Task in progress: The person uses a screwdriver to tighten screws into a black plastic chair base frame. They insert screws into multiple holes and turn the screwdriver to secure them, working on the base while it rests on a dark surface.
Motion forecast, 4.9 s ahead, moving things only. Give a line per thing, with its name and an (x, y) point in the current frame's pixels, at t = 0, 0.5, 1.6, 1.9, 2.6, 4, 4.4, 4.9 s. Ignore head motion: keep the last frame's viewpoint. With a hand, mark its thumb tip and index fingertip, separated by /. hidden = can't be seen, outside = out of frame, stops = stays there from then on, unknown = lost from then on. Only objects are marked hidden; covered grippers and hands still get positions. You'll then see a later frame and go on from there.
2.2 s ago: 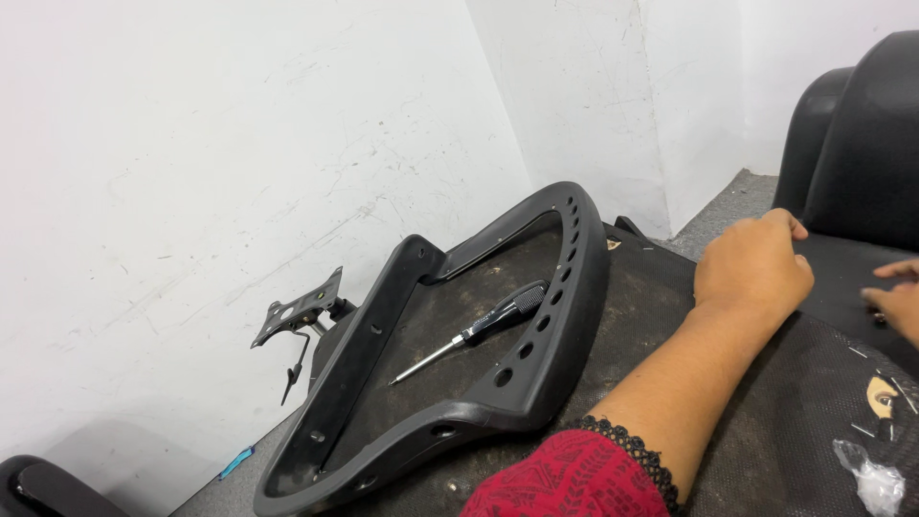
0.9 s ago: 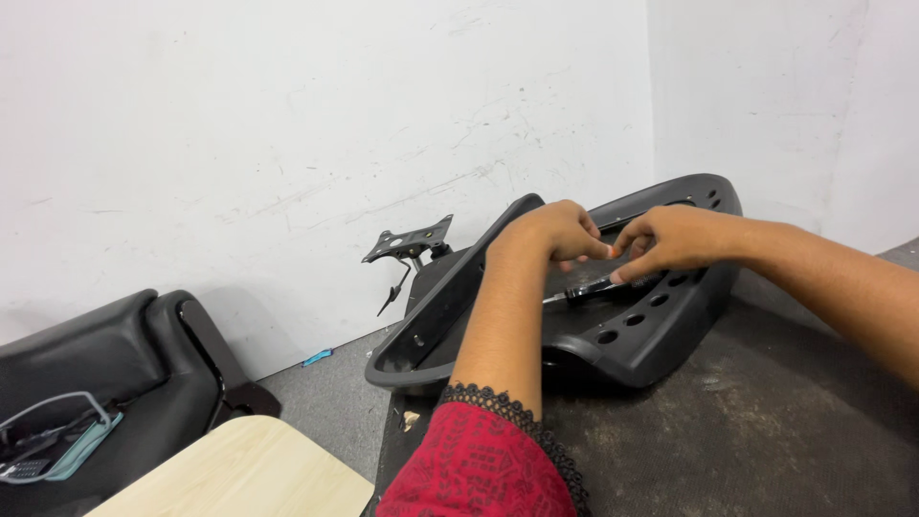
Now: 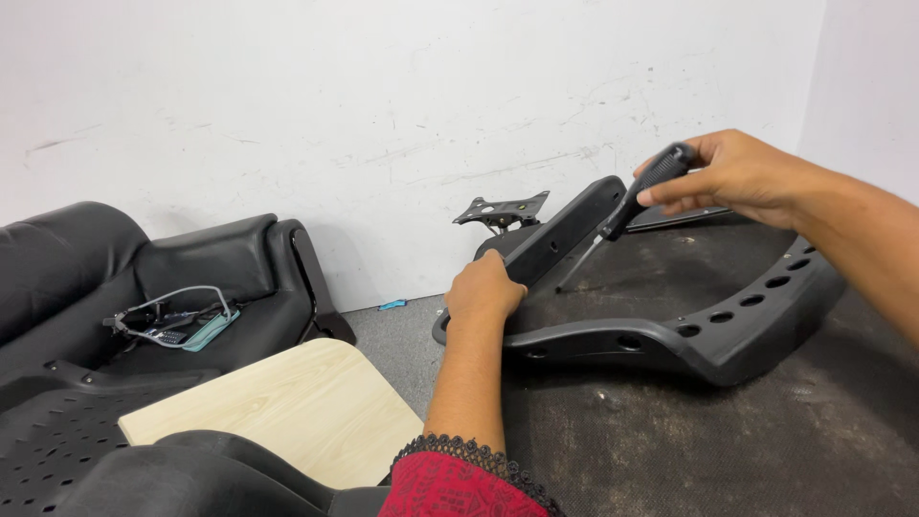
black plastic chair frame: (747, 313) (800, 305) (773, 280) (772, 303) (764, 342) (698, 330) stops
black-handled screwdriver: (620, 218) (673, 173) (760, 153) (770, 154) (743, 175) (673, 178) (669, 177) (645, 181)
left hand: (517, 291)/(497, 272) (514, 296)/(515, 289) (791, 372)/(722, 331) (740, 371)/(711, 312) (733, 366)/(655, 311) (635, 355)/(629, 311) (672, 342)/(660, 297) (670, 300)/(663, 283)
right hand: (648, 203)/(646, 187) (689, 106)/(685, 117) (758, 69)/(765, 78) (762, 69)/(767, 79) (750, 66)/(727, 94) (662, 86)/(660, 104) (656, 87)/(654, 102) (614, 121)/(621, 119)

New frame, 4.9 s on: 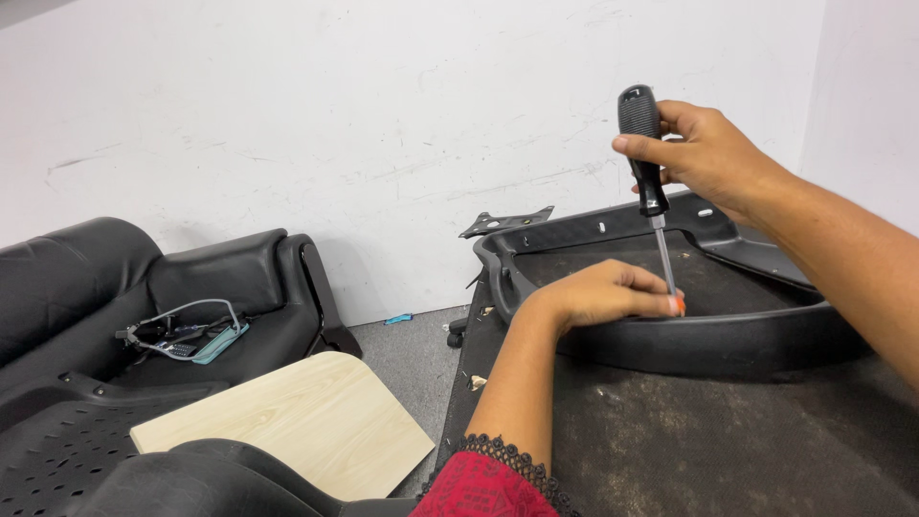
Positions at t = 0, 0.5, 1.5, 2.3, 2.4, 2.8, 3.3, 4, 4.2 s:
left hand: (676, 313)/(669, 297) (661, 284)/(692, 269) (669, 290)/(676, 281) (675, 290)/(674, 284) (675, 289)/(674, 282) (676, 289)/(671, 283) (680, 294)/(672, 285) (673, 285)/(690, 278) (663, 284)/(683, 280)
right hand: (622, 142)/(629, 141) (653, 180)/(684, 88) (639, 207)/(664, 86) (649, 202)/(654, 91) (647, 200)/(654, 91) (639, 180)/(658, 94) (638, 174)/(648, 84) (633, 189)/(653, 89) (631, 186)/(624, 92)

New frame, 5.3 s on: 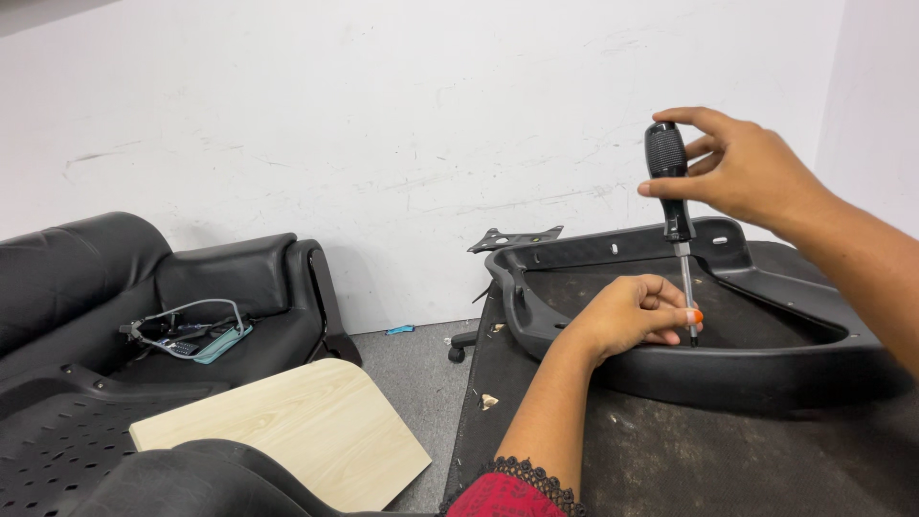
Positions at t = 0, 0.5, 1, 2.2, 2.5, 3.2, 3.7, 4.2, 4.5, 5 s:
black-handled screwdriver: (679, 231) (688, 226) (680, 227) (675, 226) (676, 224) (688, 222) (694, 222) stops
left hand: (696, 314)/(689, 313) (685, 309)/(693, 289) (688, 312)/(690, 303) (697, 315)/(698, 302) (697, 313)/(698, 303) (697, 313)/(693, 307) (677, 326)/(690, 305) (671, 324)/(683, 308) (675, 333)/(681, 321) (669, 322)/(664, 332)
right hand: (646, 198)/(662, 124) (675, 172)/(678, 120) (659, 156)/(664, 121) (634, 153)/(654, 125) (656, 136)/(651, 114) (670, 131)/(661, 115) (680, 131)/(677, 110) (664, 137)/(686, 115) (676, 137)/(681, 119) (662, 148)/(684, 121)

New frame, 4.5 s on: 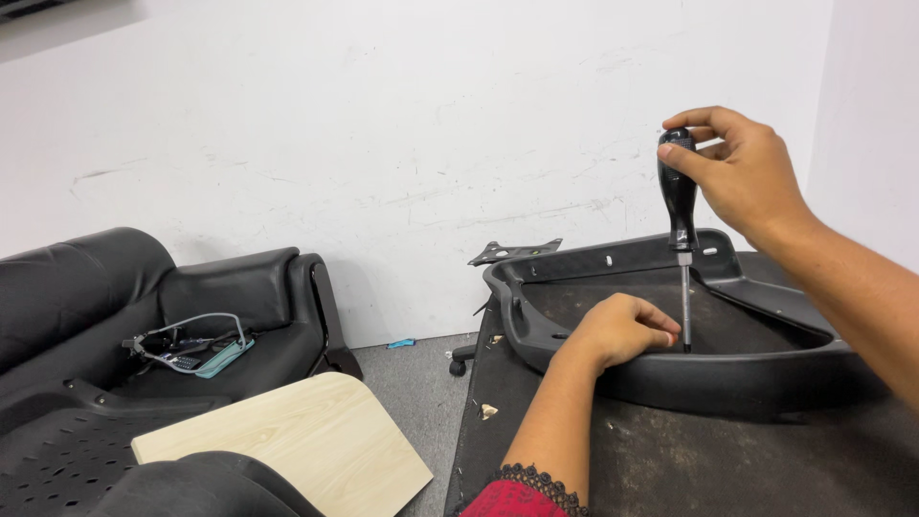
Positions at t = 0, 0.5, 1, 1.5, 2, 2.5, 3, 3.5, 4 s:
left hand: (669, 342)/(675, 331) (663, 331)/(658, 341) (660, 323)/(654, 331) (659, 325)/(653, 329) (657, 324)/(654, 330) (678, 329)/(663, 350) (677, 326)/(657, 349) (677, 328)/(660, 347) (681, 341)/(659, 349)

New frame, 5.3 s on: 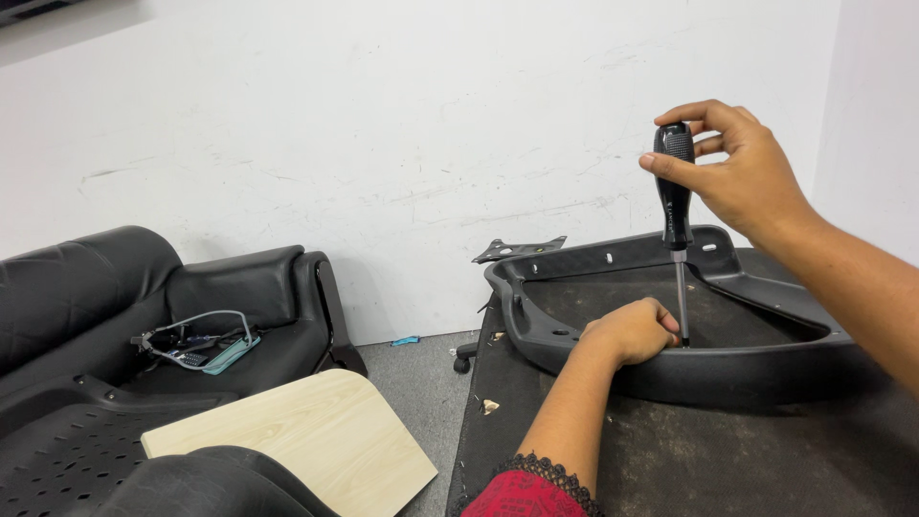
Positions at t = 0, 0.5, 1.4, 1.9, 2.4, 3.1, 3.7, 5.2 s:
right hand: (647, 166)/(662, 134) (666, 151)/(660, 130) (662, 152)/(661, 129) (666, 161)/(669, 127) (653, 158)/(663, 133) (649, 162)/(663, 130) (645, 170)/(649, 125) (647, 149)/(649, 132)

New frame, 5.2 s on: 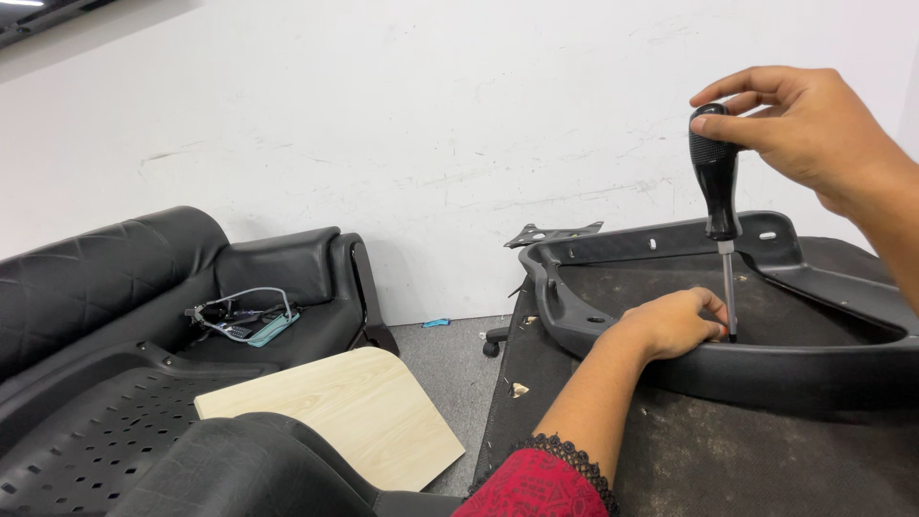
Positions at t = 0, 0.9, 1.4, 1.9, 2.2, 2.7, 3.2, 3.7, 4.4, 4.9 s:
right hand: (701, 127)/(703, 108) (712, 144)/(726, 108) (719, 142)/(737, 93) (718, 131)/(711, 110) (720, 138)/(735, 105) (718, 129)/(727, 112) (719, 121)/(717, 111) (731, 116)/(720, 105) (718, 121)/(713, 109) (736, 111)/(721, 102)

